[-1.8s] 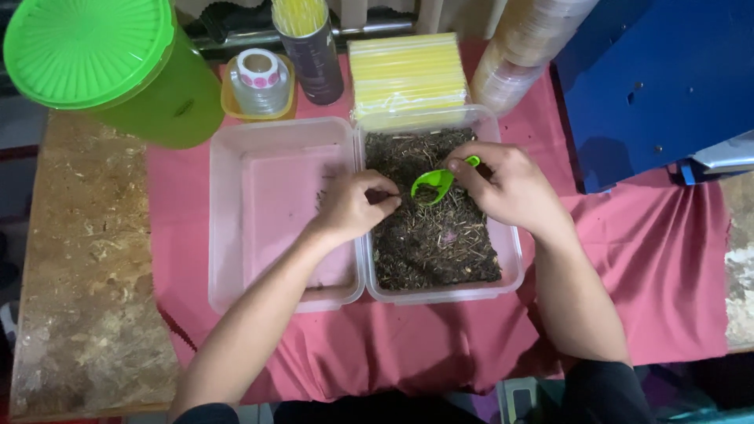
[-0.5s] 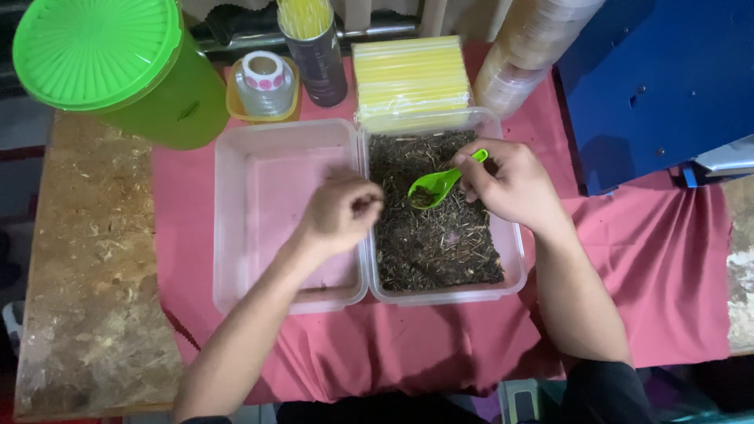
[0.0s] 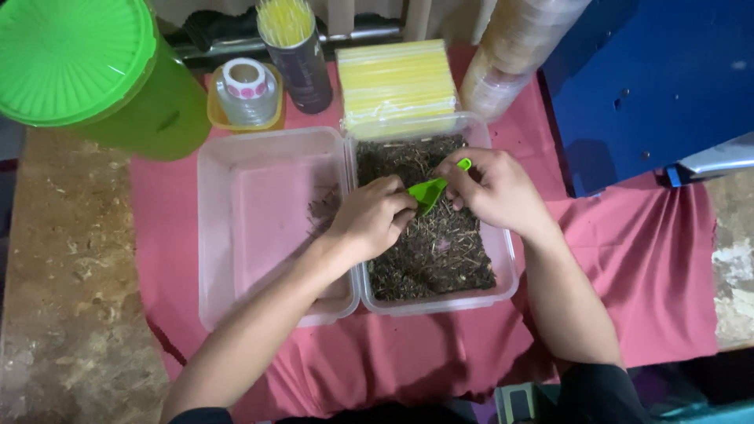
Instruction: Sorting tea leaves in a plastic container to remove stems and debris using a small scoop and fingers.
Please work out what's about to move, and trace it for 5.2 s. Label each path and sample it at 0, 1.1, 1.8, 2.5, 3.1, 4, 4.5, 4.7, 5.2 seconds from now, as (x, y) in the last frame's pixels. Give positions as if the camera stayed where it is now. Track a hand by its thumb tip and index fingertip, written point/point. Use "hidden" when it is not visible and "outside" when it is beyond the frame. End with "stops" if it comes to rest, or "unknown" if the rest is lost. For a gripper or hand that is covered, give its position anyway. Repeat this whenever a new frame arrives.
left hand: (413, 213)/(411, 211) (392, 202)/(397, 198) (332, 209)/(339, 207) (354, 208)/(355, 203) (407, 213)/(408, 205) (404, 201)/(408, 196) (405, 205)/(405, 199) (405, 200)/(404, 201) (401, 206)/(394, 208)
right hand: (449, 168)/(439, 177) (455, 168)/(441, 173) (456, 168)/(442, 175) (451, 171)/(438, 174) (448, 168)/(439, 175) (459, 166)/(451, 166) (457, 168)/(449, 166) stops

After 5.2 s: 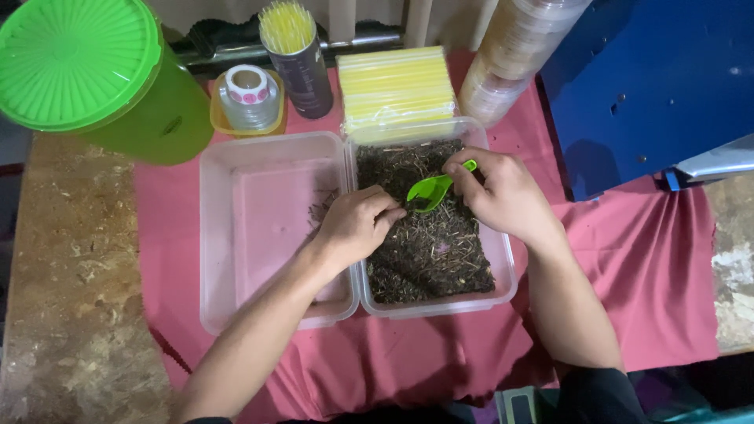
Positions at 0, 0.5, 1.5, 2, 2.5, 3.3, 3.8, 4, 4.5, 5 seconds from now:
small green plastic scoop: (435, 188) (431, 191) (427, 189) (445, 202) (426, 214) (434, 199) (430, 194) (429, 190) (427, 187) (426, 196)
left hand: (401, 209)/(394, 212) (385, 203)/(373, 213) (334, 211)/(331, 206) (388, 223)/(388, 218) (385, 221)/(379, 206) (391, 218)/(391, 208) (385, 218)/(387, 211) (385, 212)/(387, 205) (384, 198)/(383, 196) (325, 229)/(325, 227)
right hand: (454, 169)/(444, 172) (451, 174)/(441, 174) (444, 174)/(437, 173) (456, 176)/(458, 179) (430, 183)/(430, 189) (446, 174)/(444, 176) (440, 180)/(435, 179) (440, 185)/(436, 181) (443, 176)/(435, 169) (441, 178)/(434, 175)

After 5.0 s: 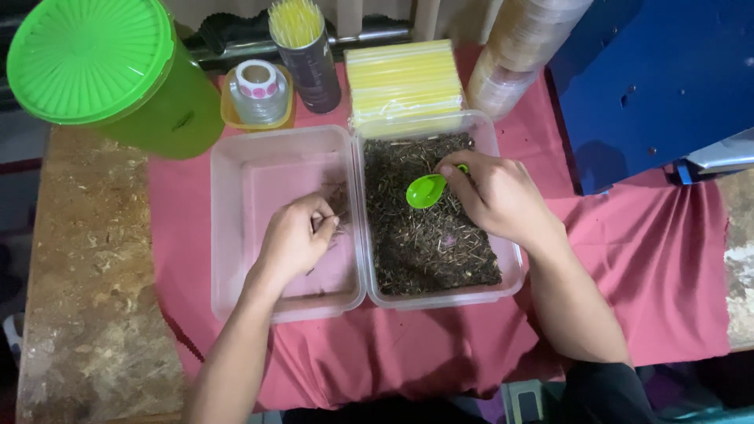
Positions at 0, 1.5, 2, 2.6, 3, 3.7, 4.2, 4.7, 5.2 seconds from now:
small green plastic scoop: (431, 187) (466, 188) (441, 226) (428, 213) (439, 214) (442, 189) (441, 191) (449, 186) (451, 185)
left hand: (332, 222)/(332, 220) (384, 197)/(376, 192) (385, 197)/(375, 192) (393, 211)/(375, 196) (392, 202)/(375, 199) (403, 200)/(402, 200) (410, 196)/(397, 216) (404, 202)/(403, 204) (395, 199)/(396, 197)
right hand: (447, 169)/(439, 167) (471, 167)/(479, 176) (443, 191)/(454, 206) (436, 176)/(436, 182) (447, 176)/(449, 191) (460, 161)/(457, 169) (455, 165)/(451, 172) (465, 166)/(462, 162) (471, 165)/(469, 160)

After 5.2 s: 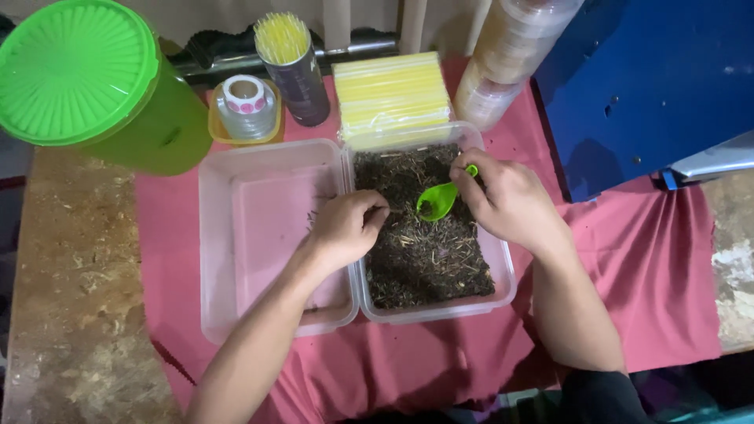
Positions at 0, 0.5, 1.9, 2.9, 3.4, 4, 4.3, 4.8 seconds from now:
small green plastic scoop: (442, 197) (436, 198) (420, 219) (428, 201) (436, 200) (431, 205) (430, 204) (431, 192)
left hand: (386, 210)/(387, 208) (361, 206)/(357, 214) (394, 240)/(396, 233) (395, 211)/(393, 226) (394, 210)/(396, 222) (393, 215)/(399, 212) (394, 215)/(400, 211) (391, 204)/(392, 213)
right hand: (460, 176)/(458, 171) (450, 179)/(450, 173) (419, 185)/(425, 191) (441, 174)/(439, 175) (449, 178)/(448, 173) (442, 187)/(442, 185) (437, 188)/(441, 187) (444, 175)/(445, 179)

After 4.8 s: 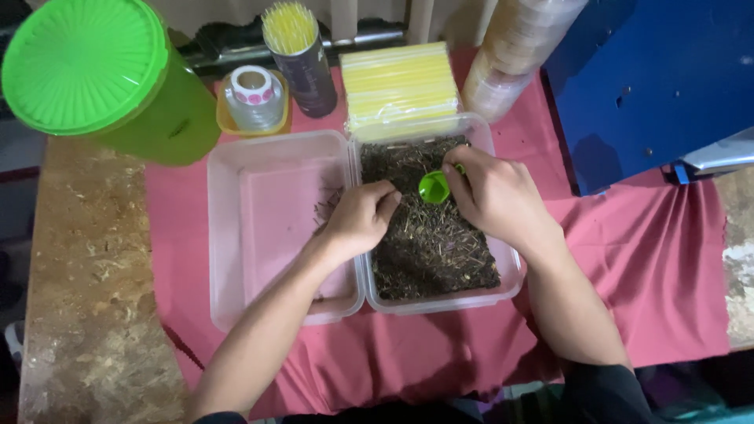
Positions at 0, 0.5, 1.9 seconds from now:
small green plastic scoop: (437, 185) (437, 188) (427, 205)
left hand: (396, 197)/(398, 206) (341, 205)/(334, 217) (402, 210)/(387, 218)

